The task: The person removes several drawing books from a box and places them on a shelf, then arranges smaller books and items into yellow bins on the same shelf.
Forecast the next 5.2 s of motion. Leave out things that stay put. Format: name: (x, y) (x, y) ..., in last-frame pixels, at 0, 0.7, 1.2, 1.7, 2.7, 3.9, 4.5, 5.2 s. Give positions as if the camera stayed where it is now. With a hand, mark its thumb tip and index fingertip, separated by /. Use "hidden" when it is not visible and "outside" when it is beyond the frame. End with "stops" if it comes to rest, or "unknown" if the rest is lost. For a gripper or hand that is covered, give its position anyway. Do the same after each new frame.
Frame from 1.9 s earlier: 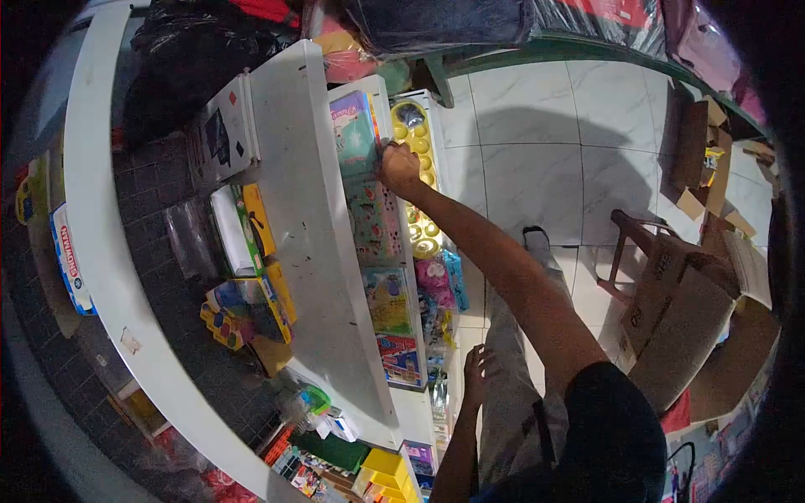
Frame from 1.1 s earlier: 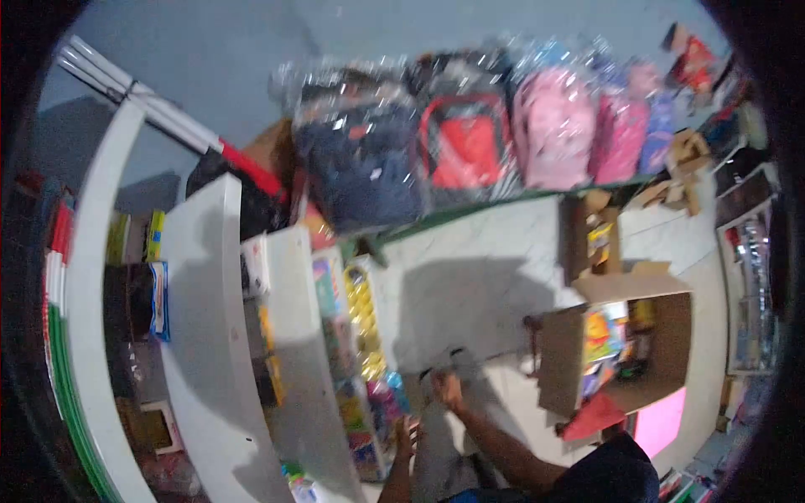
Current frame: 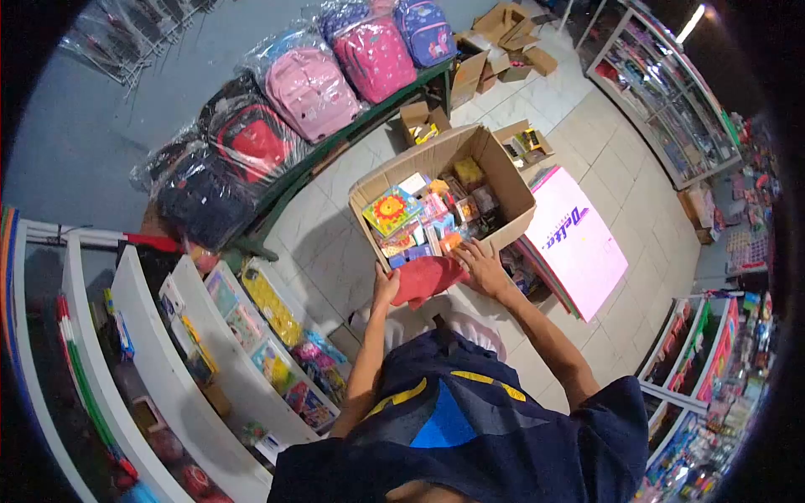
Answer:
lion cover book: (391, 210) (391, 210) (388, 211) (422, 185) (409, 245) outside outside outside
green train cover book: hidden hidden hidden hidden (391, 298) outside outside outside
left hand: (399, 268)/(379, 259) (395, 275)/(376, 260) (393, 275)/(372, 263) (392, 273)/(367, 265) (376, 320)/(372, 302) outside outside outside
right hand: (461, 276)/(456, 249) (432, 259)/(438, 254) (405, 206)/(408, 212) (451, 187)/(449, 188) (433, 227)/(426, 222) outside outside outside

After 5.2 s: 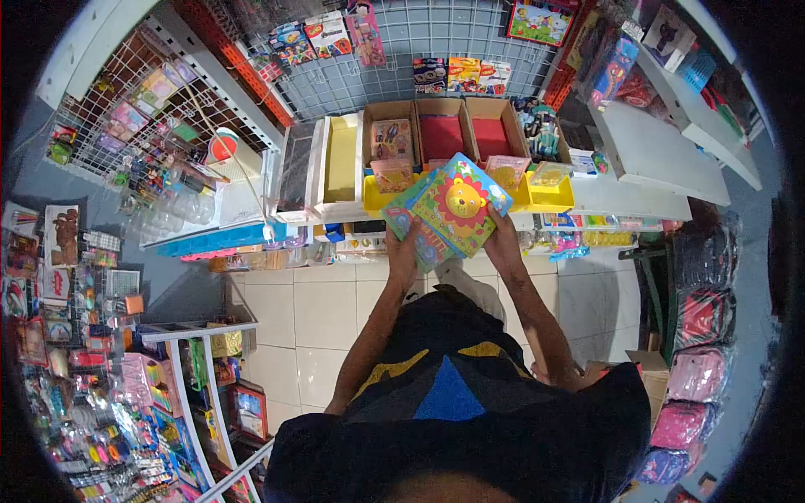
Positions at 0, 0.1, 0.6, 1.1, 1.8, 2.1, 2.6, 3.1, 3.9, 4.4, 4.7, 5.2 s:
lion cover book: (462, 204) (462, 200) (464, 192) (471, 189) (500, 150) (512, 115) (489, 128) (490, 133) (491, 130) (492, 119) (500, 109) (444, 132)
green train cover book: (416, 225) (418, 222) (428, 224) (439, 220) (414, 199) (385, 213) (393, 245) (401, 233) (406, 238) (413, 238) (409, 240) (400, 242)
left hand: (418, 222)/(412, 213) (420, 216)/(415, 207) (418, 211)/(417, 205) (427, 204)/(433, 196) (391, 209)/(393, 200) (365, 223)/(369, 214) (378, 261)/(379, 250) (385, 247)/(385, 239) (389, 250)/(392, 240) (397, 247)/(398, 237) (392, 250)/(394, 240) (382, 255)/(383, 245)
right hand: (494, 204)/(484, 197) (494, 201)/(483, 194) (493, 183)/(488, 177) (497, 174)/(496, 172) (528, 152)/(522, 143) (523, 102)/(527, 98) (491, 120)/(499, 104) (489, 140)/(494, 123) (494, 144)/(501, 133) (496, 120)/(516, 111) (512, 109)/(518, 106) (453, 138)/(452, 135)

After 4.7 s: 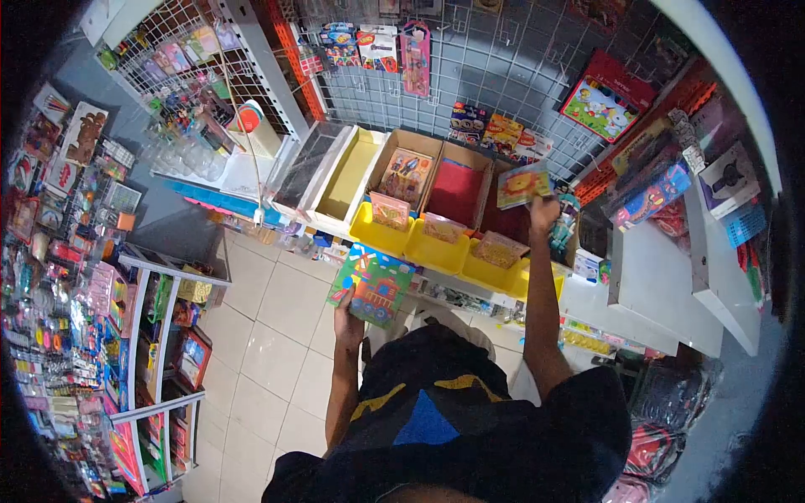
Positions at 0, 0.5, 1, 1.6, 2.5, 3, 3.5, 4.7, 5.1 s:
lion cover book: (523, 185) (458, 187) (456, 189) (457, 182) (456, 183) (454, 183) (445, 186) hidden hidden
green train cover book: (371, 284) (362, 282) (360, 289) (356, 296) (353, 298) (348, 293) (355, 265) (459, 179) (458, 183)
left hand: (351, 288)/(359, 278) (340, 288)/(347, 277) (339, 296)/(348, 285) (338, 302)/(343, 292) (334, 306)/(338, 295) (329, 304)/(331, 293) (334, 276)/(336, 265) (348, 299)/(355, 297) (349, 310)/(354, 307)
right hand: (535, 189)/(543, 188) (464, 196)/(466, 192) (461, 197)/(461, 194) (465, 186)/(462, 186) (457, 184)/(453, 185) (463, 179)/(457, 181) (448, 171)/(441, 180) (459, 188)/(466, 176) (457, 186)/(460, 179)

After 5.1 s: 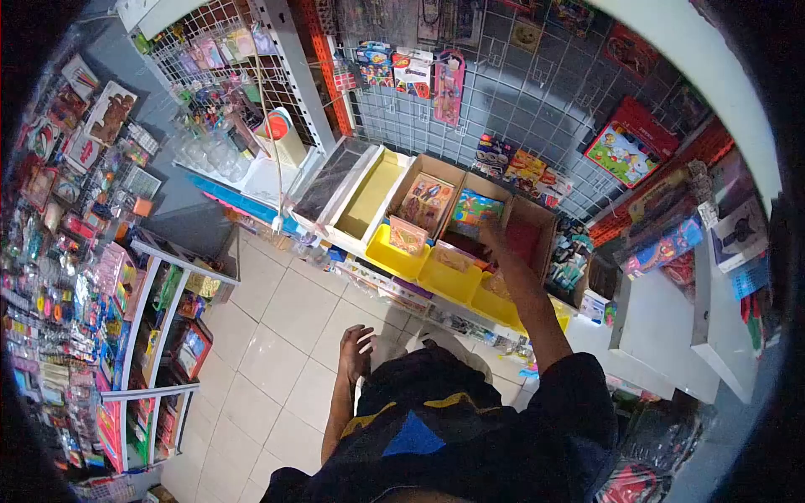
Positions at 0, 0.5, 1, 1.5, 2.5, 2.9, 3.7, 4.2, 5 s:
left hand: (357, 329)/(362, 326) (355, 325)/(360, 323) (345, 330)/(351, 327) (333, 338)/(338, 336) (434, 358)/(431, 355) (451, 425)/(450, 419) outside outside outside
right hand: (475, 217)/(479, 210) (478, 233)/(478, 222) (471, 225)/(471, 218) (468, 224)/(473, 211) (350, 478)/(346, 472) (389, 491)/(388, 489) outside outside outside

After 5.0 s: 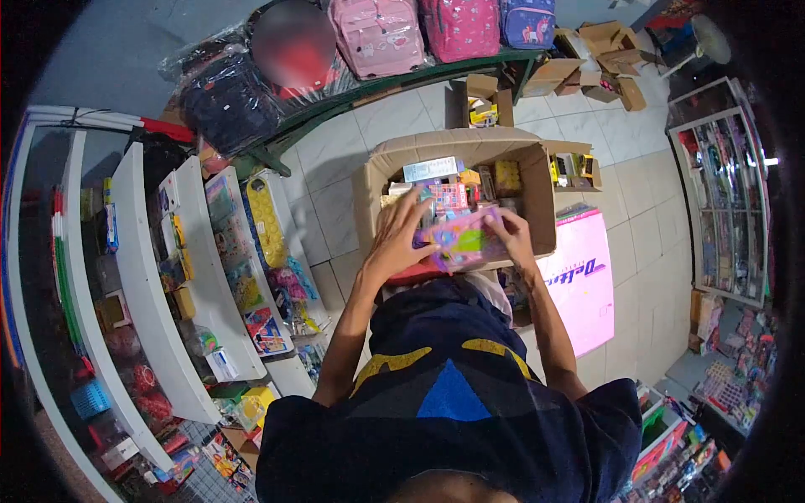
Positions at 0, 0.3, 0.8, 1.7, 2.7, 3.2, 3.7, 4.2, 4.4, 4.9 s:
purple book with green figure: (463, 240) (422, 247) (356, 328) (368, 372) (383, 445) (370, 458) (315, 463) (317, 495) (320, 502) (329, 500)
small beige board with red strawberry: (401, 216) (401, 216) (398, 209) (402, 214) (356, 456) (347, 467) (279, 433) (283, 466) (288, 474) (265, 468)
left hand: (437, 240)/(429, 203) (410, 256)/(406, 251) (360, 343)/(351, 341) (370, 391)/(362, 384) (385, 473)/(385, 467) (373, 481)/(370, 474) (316, 481)/(312, 477) outside outside outside
right hand: (486, 220)/(484, 217) (459, 213)/(451, 210) (410, 217)/(411, 187) (413, 210)/(415, 207) (355, 467)/(350, 462) (346, 468)/(344, 466) (270, 437)/(268, 429) (275, 469)/(271, 463) (279, 477)/(277, 471) (258, 470)/(254, 466)

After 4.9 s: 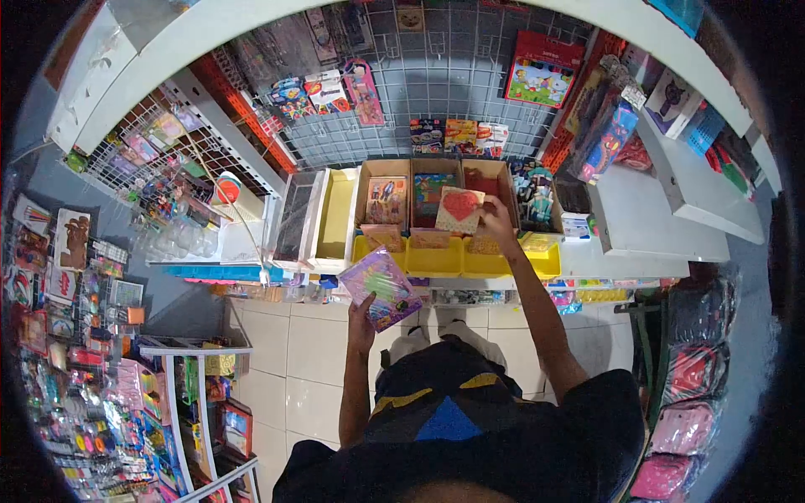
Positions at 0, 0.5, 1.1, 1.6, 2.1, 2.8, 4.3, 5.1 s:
purple book with green figure: (381, 288) (371, 298) (368, 294) (435, 268) (464, 286) (432, 294) hidden hidden
small beige board with red strawberry: (459, 210) (437, 207) (433, 190) stops
small yellow packet: (538, 243) (538, 243) (538, 243) (538, 243) (536, 241) (496, 232) (492, 242) (492, 242)
small pink packet: (491, 241) (491, 241) (491, 241) (491, 241) (491, 241) (491, 241) (538, 243) (538, 241)
left hand: (373, 297)/(371, 287) (366, 307)/(363, 296) (362, 303)/(361, 293) (427, 278)/(426, 269) (452, 292)/(452, 274) (423, 304)/(424, 292) (437, 300)/(434, 293) (402, 341)/(403, 340)
right hand: (474, 208)/(478, 203) (445, 197)/(451, 188) (422, 197)/(424, 191) (455, 264)/(456, 233) (547, 242)/(551, 222) (517, 237)/(511, 227) (554, 241)/(556, 232) (509, 336)/(520, 323)

